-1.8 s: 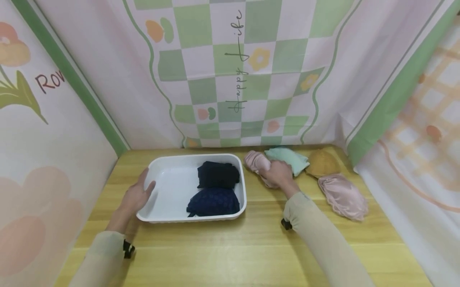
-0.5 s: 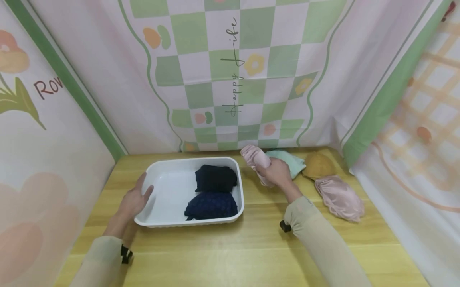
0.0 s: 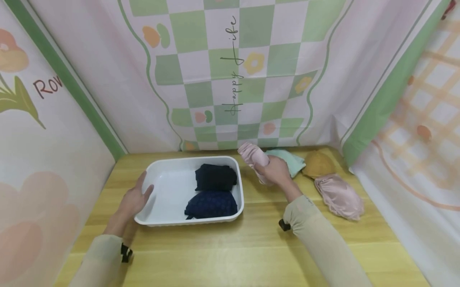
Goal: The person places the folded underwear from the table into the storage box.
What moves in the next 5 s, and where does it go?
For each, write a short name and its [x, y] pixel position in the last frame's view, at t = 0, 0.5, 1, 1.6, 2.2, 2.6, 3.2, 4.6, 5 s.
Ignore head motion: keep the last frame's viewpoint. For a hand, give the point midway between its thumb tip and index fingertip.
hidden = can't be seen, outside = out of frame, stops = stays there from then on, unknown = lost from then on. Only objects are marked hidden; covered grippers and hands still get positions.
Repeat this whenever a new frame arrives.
folded pink underwear: [255, 159] [250, 155] [245, 153] [235, 157] [225, 163] [219, 167] [209, 177] [209, 202] [212, 203]
right hand: [268, 165] [265, 162] [261, 162] [252, 166] [244, 172] [238, 174] [229, 183] [226, 200] [229, 193]

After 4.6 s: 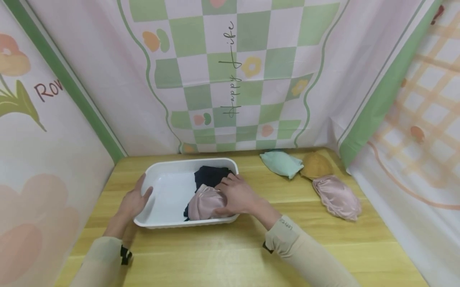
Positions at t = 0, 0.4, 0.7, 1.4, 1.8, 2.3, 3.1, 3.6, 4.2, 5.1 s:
right hand: [225, 201] [228, 194] [230, 187] [238, 181] [247, 182] [256, 180] [271, 179] [279, 176] [288, 175] [300, 176]

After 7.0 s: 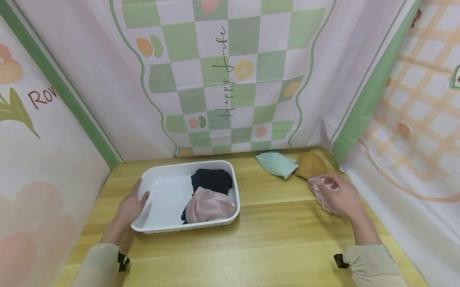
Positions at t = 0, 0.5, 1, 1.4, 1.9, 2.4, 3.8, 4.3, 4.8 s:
folded pink underwear: [328, 195] [328, 195] [328, 195] [328, 193] [328, 193] [327, 193] [322, 188] [309, 182] [302, 181]
right hand: [329, 180] [336, 180] [342, 184] [343, 189] [345, 193] [342, 198] [331, 191] [319, 186] [312, 185]

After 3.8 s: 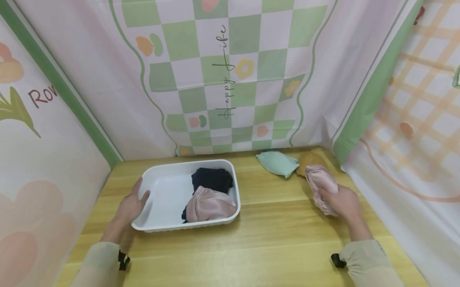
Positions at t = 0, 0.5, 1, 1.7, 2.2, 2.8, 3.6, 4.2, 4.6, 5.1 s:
folded pink underwear: [323, 188] [309, 182] [302, 180] [288, 173] [276, 169] [265, 166] [249, 163] [234, 164] [222, 165] [212, 169]
right hand: [333, 191] [320, 186] [313, 184] [300, 178] [288, 174] [278, 171] [263, 168] [248, 168] [240, 170] [229, 171]

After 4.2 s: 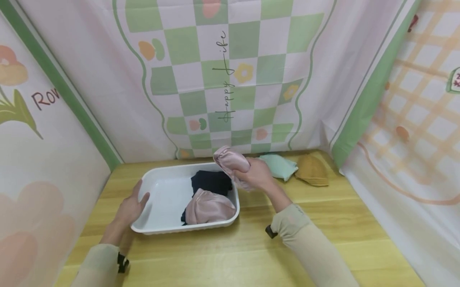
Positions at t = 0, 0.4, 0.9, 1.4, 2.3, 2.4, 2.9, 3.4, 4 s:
folded pink underwear: [233, 166] [222, 167] [212, 171] [209, 180] stops
right hand: [247, 170] [239, 172] [229, 174] [224, 177] [230, 170] [232, 169] [238, 165] [244, 165] [252, 164]

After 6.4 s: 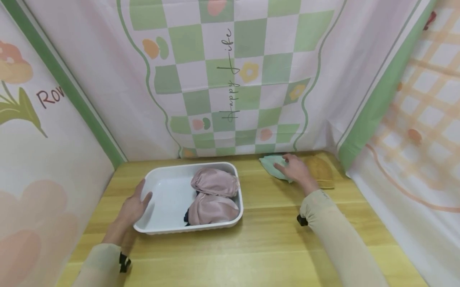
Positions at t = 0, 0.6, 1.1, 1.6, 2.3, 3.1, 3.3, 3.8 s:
folded mint green underwear: [277, 167] [274, 164] [274, 165] [272, 167] [270, 165] [268, 161] [267, 158] [258, 153]
right hand: [289, 159] [291, 164] [291, 173] [290, 175] [285, 172] [282, 167] [279, 163] [271, 159]

